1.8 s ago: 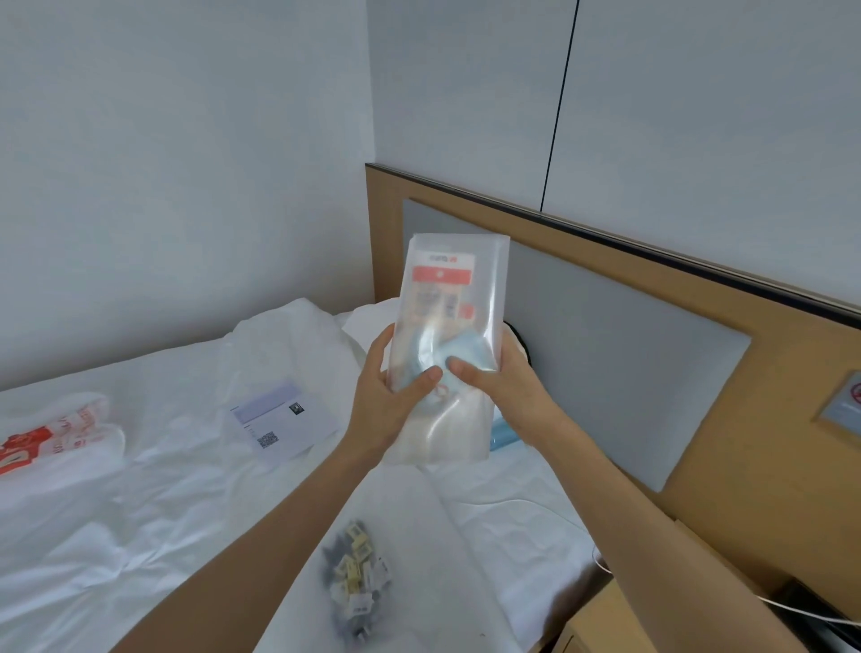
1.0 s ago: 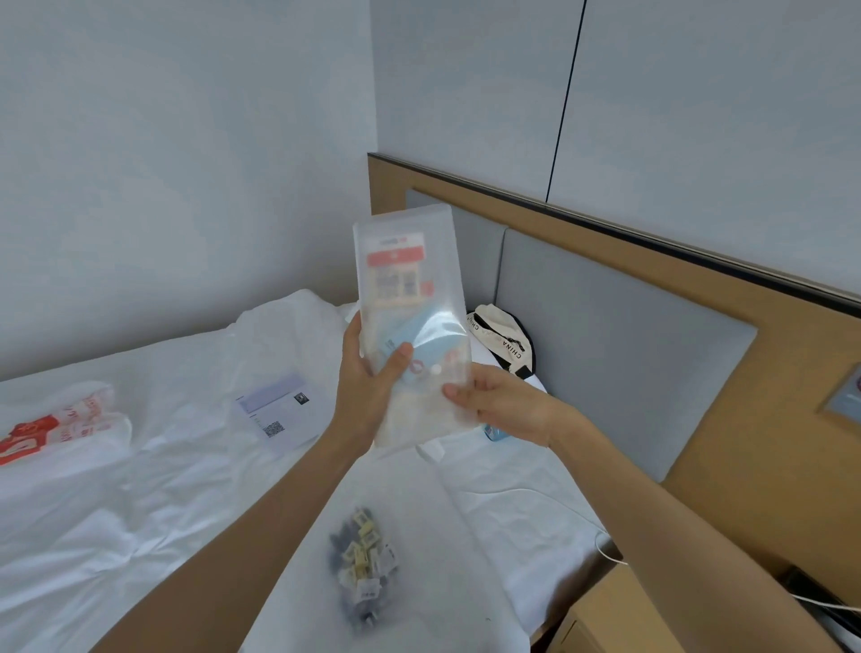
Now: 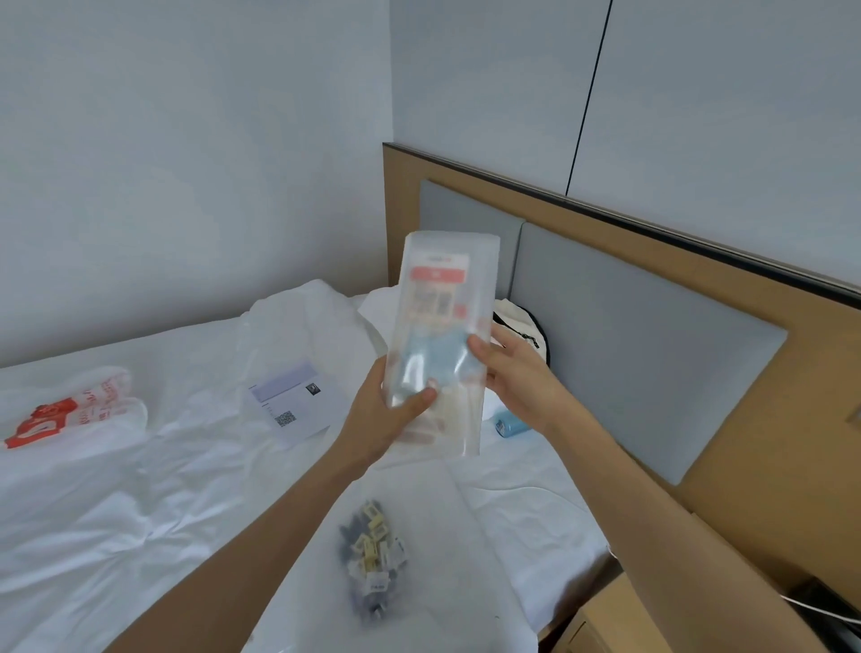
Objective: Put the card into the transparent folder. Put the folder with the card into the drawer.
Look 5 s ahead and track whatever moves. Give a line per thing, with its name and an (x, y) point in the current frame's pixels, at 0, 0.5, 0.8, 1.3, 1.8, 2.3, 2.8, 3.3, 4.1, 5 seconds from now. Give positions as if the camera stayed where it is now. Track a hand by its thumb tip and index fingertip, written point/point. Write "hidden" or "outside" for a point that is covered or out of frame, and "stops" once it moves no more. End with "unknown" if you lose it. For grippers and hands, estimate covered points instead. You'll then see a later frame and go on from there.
folded transparent folder with blue card and red label: (440, 343) (417, 376) (352, 379) outside hidden hidden hidden hidden hidden hidden
left hand: (440, 379)/(417, 356) (415, 412)/(404, 387) (350, 409)/(328, 383) outside unknown
right hand: (462, 341)/(454, 329) (424, 368)/(422, 357) (362, 374)/(356, 353) outside unknown

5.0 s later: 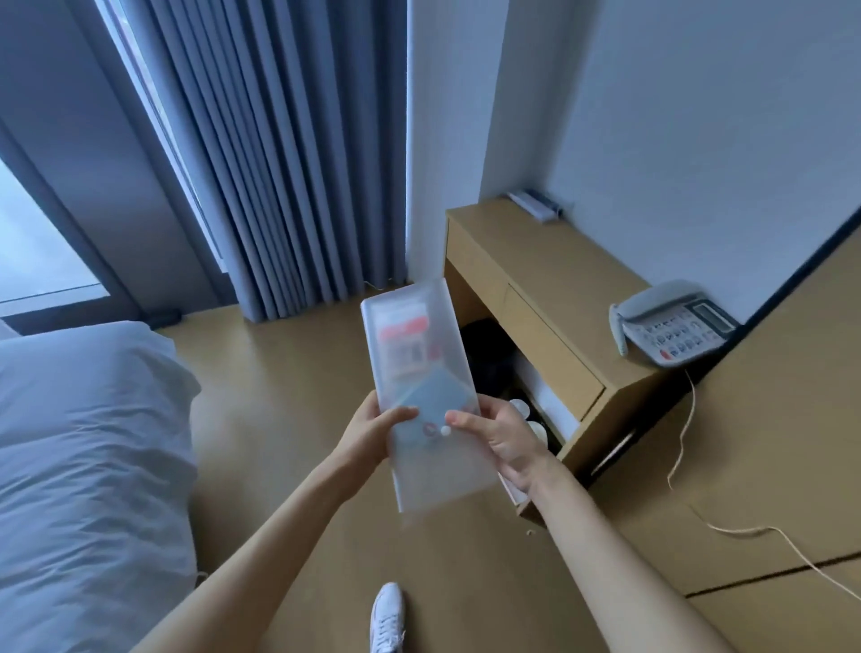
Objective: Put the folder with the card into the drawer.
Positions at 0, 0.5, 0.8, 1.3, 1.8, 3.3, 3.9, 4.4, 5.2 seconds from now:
folded transparent folder with blue card and red label: (426, 396) (404, 255) (401, 209) (404, 177) (407, 172) (426, 230) (416, 232) (413, 231) (412, 225)
wooden desk drawer: (476, 269) (476, 269) (476, 269) (476, 269) (476, 269) (479, 287) (480, 289) (481, 290) (464, 302)
left hand: (421, 413)/(417, 390) (398, 250)/(398, 255) (396, 204)/(396, 210) (400, 168)/(404, 178) (405, 169)/(407, 170) (429, 228)/(426, 231) (418, 229)/(415, 235) (416, 228)/(411, 235) (414, 221)/(410, 228)
right hand: (444, 418)/(441, 410) (413, 264)/(412, 269) (408, 211)/(407, 223) (408, 179)/(408, 187) (422, 174)/(422, 185) (465, 294)/(478, 294) (460, 298)/(480, 297) (460, 298)/(480, 295) (437, 306)/(454, 307)

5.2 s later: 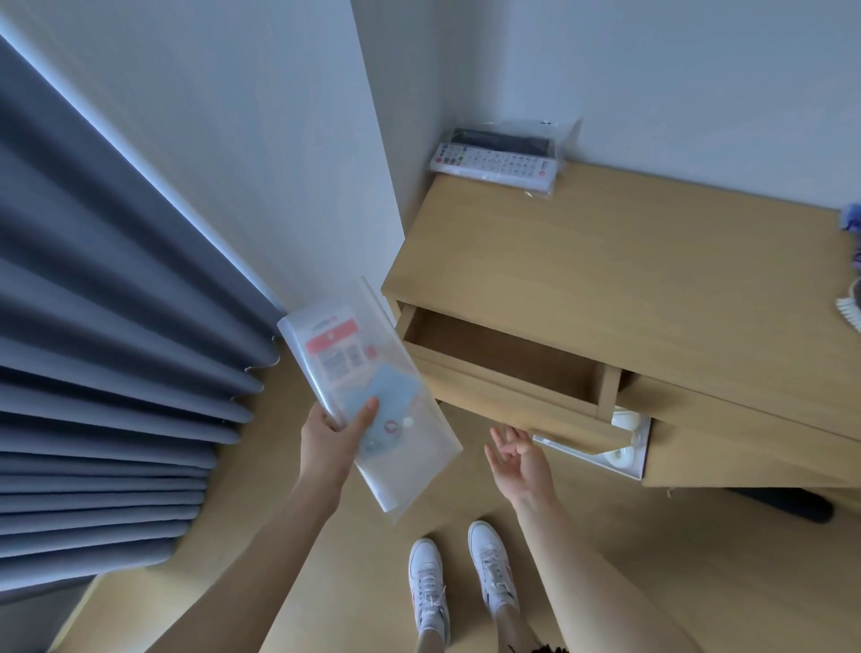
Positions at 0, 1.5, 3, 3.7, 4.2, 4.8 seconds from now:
folded transparent folder with blue card and red label: (369, 396) (336, 496) (409, 424) (495, 388) (499, 386) (490, 385)
wooden desk drawer: (509, 397) (491, 455) (474, 458) stops
left hand: (379, 400)/(360, 394) (331, 510)/(327, 484) (307, 405)/(307, 355) (420, 372)/(404, 351) (420, 383)/(425, 352) (458, 404)/(490, 371)
right hand: (501, 457)/(509, 423) (482, 549)/(486, 509) (482, 508)/(495, 458) (565, 418)/(573, 395) (566, 416)/(603, 386) (553, 402)/(584, 375)

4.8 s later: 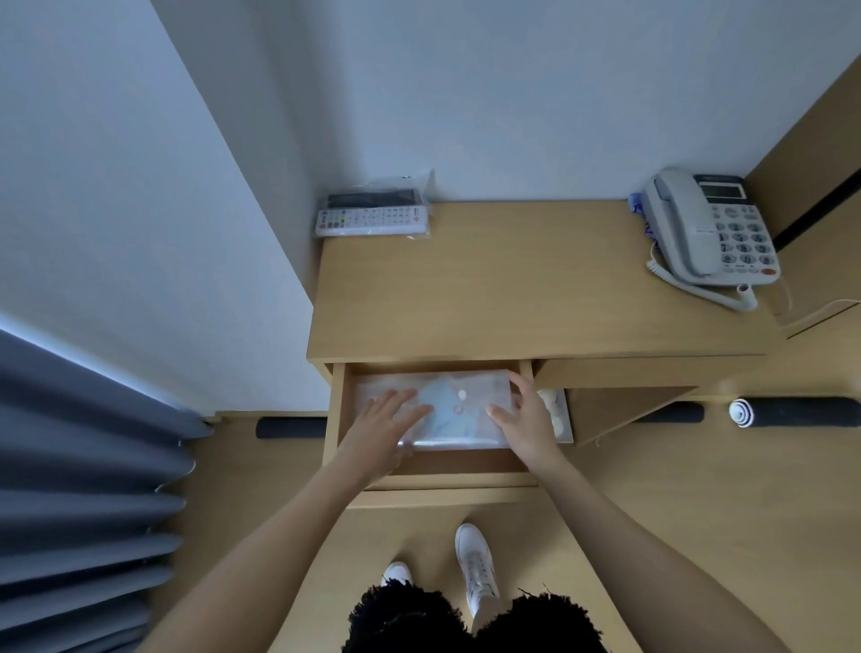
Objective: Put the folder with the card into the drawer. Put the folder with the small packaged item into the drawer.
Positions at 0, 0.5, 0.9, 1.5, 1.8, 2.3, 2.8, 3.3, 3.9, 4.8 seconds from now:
left hand: (412, 437)/(429, 397) (403, 470)/(418, 428) (397, 481)/(413, 437) (381, 473)/(409, 427) (391, 462)/(412, 429) (389, 448)/(406, 416) (496, 397)/(517, 341) (817, 550)/outside outside unknown
right hand: (488, 405)/(504, 373) (484, 419)/(484, 382) (467, 444)/(452, 399) (472, 456)/(459, 406) (458, 461)/(458, 410) (456, 432)/(457, 389) (531, 420)/(562, 361) outside outside unknown

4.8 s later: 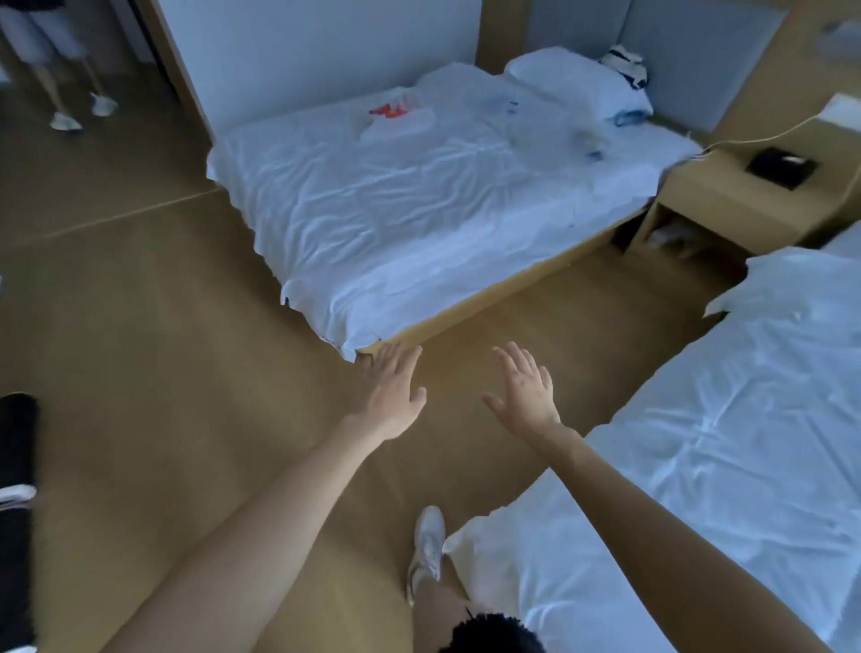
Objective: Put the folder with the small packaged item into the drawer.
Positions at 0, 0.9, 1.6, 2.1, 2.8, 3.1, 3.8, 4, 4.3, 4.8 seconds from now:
left hand: (421, 381)/(415, 341) (554, 170)/(558, 152) (625, 138)/(626, 125) (618, 117)/(614, 105) (588, 110)/(574, 103) (598, 126)/(583, 126) (600, 150)/(590, 153) (597, 151)/(588, 154) (588, 149)/(579, 152) (584, 153)/(581, 156)
right hand: (485, 390)/(498, 343) (595, 200)/(617, 181) (666, 142)/(681, 128) (649, 112)/(656, 100) (604, 96)/(595, 88) (592, 110)/(579, 106) (573, 131)/(559, 128) (572, 132)/(557, 130) (575, 129)/(566, 131) (581, 132)/(578, 128)

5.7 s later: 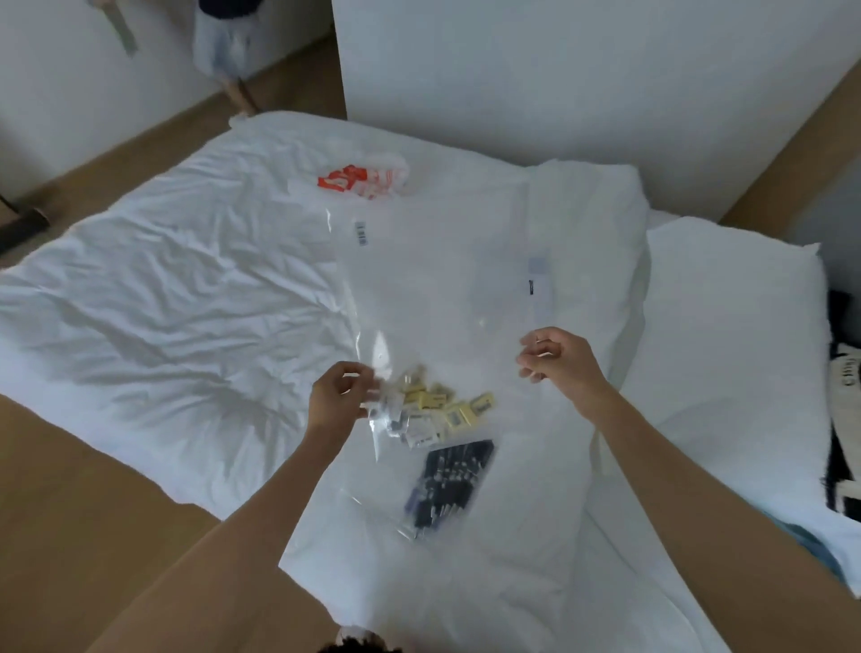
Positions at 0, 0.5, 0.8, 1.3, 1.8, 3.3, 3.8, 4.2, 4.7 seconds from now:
transparent folder with small yellow and white packaged items: (437, 320) (538, 207) (667, 102) (667, 160) (653, 178) (723, 153) (757, 83) (677, 138) (632, 213)
left hand: (369, 370)/(370, 377) (423, 253)/(433, 261) (477, 170)/(489, 187) (499, 142)/(508, 161) (494, 174)/(496, 195) (521, 143)/(532, 165) (504, 109)/(519, 129) (525, 203)/(536, 200) (525, 269)/(528, 263)
right hand: (521, 364)/(522, 348) (628, 303)/(635, 288) (754, 267)/(755, 260) (746, 274)/(745, 269) (694, 307)/(696, 300) (792, 289)/(797, 285) (707, 298)/(713, 282) (748, 295)/(752, 279) (749, 315)/(747, 300)

